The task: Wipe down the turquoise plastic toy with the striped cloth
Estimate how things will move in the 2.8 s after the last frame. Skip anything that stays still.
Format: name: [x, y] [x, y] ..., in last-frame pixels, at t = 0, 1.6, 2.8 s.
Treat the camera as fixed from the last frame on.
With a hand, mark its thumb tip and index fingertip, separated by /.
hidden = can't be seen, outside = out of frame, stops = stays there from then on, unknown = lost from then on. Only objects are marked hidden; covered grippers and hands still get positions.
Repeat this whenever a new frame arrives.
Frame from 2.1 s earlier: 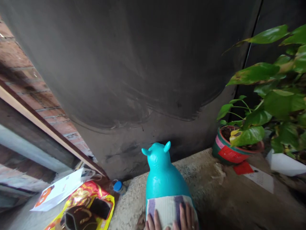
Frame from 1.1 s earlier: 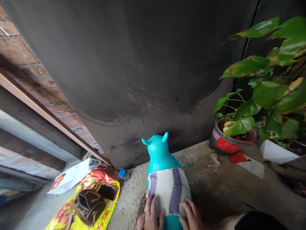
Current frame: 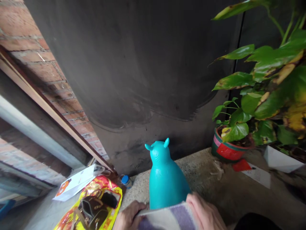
purple and white striped cloth: [165, 219] [167, 193] [169, 198]
right hand: [191, 203]/[187, 206] [172, 196]/[172, 184] [157, 183]/[151, 182]

